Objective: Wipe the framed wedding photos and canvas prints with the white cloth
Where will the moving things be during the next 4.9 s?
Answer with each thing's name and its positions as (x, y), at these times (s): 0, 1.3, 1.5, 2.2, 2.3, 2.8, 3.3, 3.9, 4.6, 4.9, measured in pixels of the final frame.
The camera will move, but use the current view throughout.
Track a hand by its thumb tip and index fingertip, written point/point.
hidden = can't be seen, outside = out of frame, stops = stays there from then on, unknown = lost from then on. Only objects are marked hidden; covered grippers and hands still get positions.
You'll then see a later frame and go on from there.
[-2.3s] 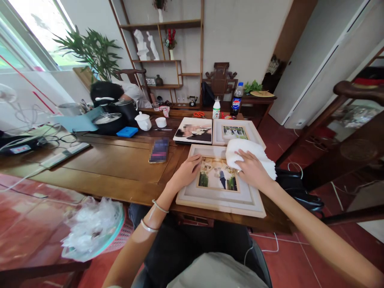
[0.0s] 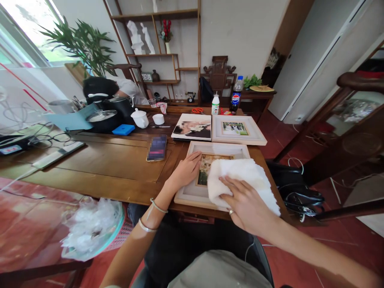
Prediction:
white cloth: (241, 183) (225, 176) (217, 189) (258, 168) (250, 151) (257, 187) (209, 142) (248, 147) (245, 150) (244, 170)
right hand: (233, 208)/(219, 198) (210, 193)/(203, 191) (193, 209)/(191, 203) (255, 185)/(243, 179) (250, 167)/(238, 160) (252, 205)/(239, 201) (211, 153)/(200, 149) (247, 156)/(234, 153) (252, 167)/(235, 159) (243, 190)/(225, 182)

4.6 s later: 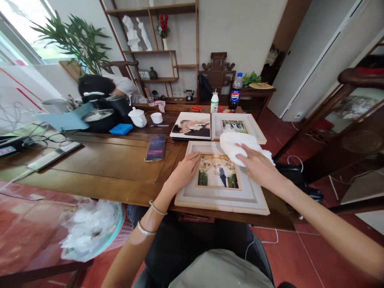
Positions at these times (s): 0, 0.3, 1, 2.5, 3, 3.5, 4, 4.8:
white cloth: (245, 149) (244, 169) (240, 156) (234, 152) (220, 187) (263, 176) (260, 168) (255, 153)
right hand: (253, 166)/(235, 158) (244, 190)/(225, 182) (234, 172)/(222, 164) (228, 168)/(217, 159) (202, 211)/(196, 200) (262, 196)/(246, 192) (251, 187)/(243, 184) (248, 167)/(240, 163)

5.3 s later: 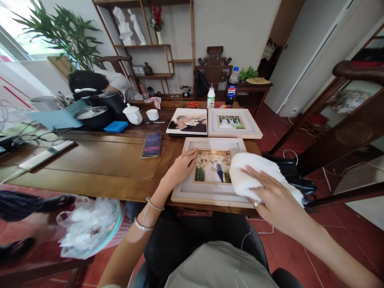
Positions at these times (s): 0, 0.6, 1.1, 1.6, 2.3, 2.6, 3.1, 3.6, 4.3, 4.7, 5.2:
white cloth: (262, 177) (213, 136) (250, 142) (245, 164) (240, 186) (242, 146) (227, 191) (231, 141) (235, 151) (223, 171) (225, 182)
right hand: (259, 198)/(244, 193) (206, 149)/(198, 146) (244, 154)/(236, 152) (239, 184)/(226, 180) (232, 218)/(217, 208) (236, 162)/(226, 153) (228, 221)/(208, 213) (229, 157)/(216, 149) (229, 169)/(218, 164) (211, 188)/(206, 187) (209, 203)/(205, 198)

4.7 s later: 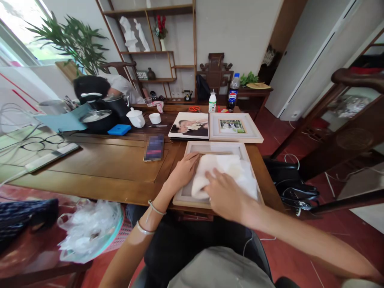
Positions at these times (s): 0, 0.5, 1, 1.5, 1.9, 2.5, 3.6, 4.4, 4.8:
white cloth: (224, 175) (227, 186) (254, 163) (256, 163) (254, 176) (242, 168) (229, 194) (218, 183) (260, 186)
right hand: (213, 192)/(208, 191) (211, 208)/(207, 203) (253, 181)/(240, 177) (248, 181)/(239, 177) (251, 194)/(235, 186) (238, 187)/(224, 182) (223, 222)/(208, 212) (199, 205)/(197, 195) (254, 208)/(238, 201)

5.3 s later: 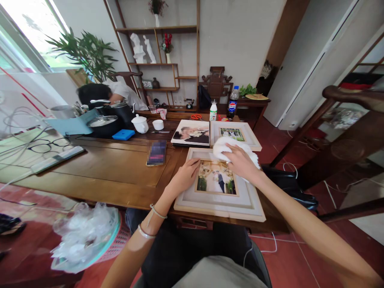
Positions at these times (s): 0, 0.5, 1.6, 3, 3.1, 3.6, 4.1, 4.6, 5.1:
white cloth: (235, 151) (215, 148) (242, 153) (230, 184) (235, 171) (216, 189) (252, 179) (249, 170) (248, 168)
right hand: (231, 161)/(220, 154) (215, 160)/(206, 158) (241, 165)/(230, 156) (228, 206)/(212, 196) (229, 187)/(217, 178) (193, 207)/(189, 199) (246, 194)/(234, 188) (238, 182)/(231, 178) (241, 180)/(233, 174)

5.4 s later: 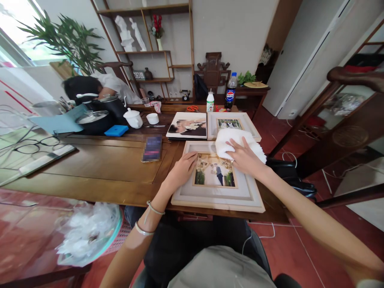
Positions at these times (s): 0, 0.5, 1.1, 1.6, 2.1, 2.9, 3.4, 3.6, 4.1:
white cloth: (239, 145) (244, 177) (238, 168) (238, 165) (232, 167) (227, 151) (214, 182) (231, 183) (250, 161)
right hand: (235, 158)/(226, 153) (243, 200)/(231, 196) (233, 190)/(219, 184) (231, 184)/(220, 176) (223, 189)/(211, 183) (217, 169)/(209, 164) (195, 206)/(192, 196) (218, 212)/(211, 202) (246, 178)/(236, 175)

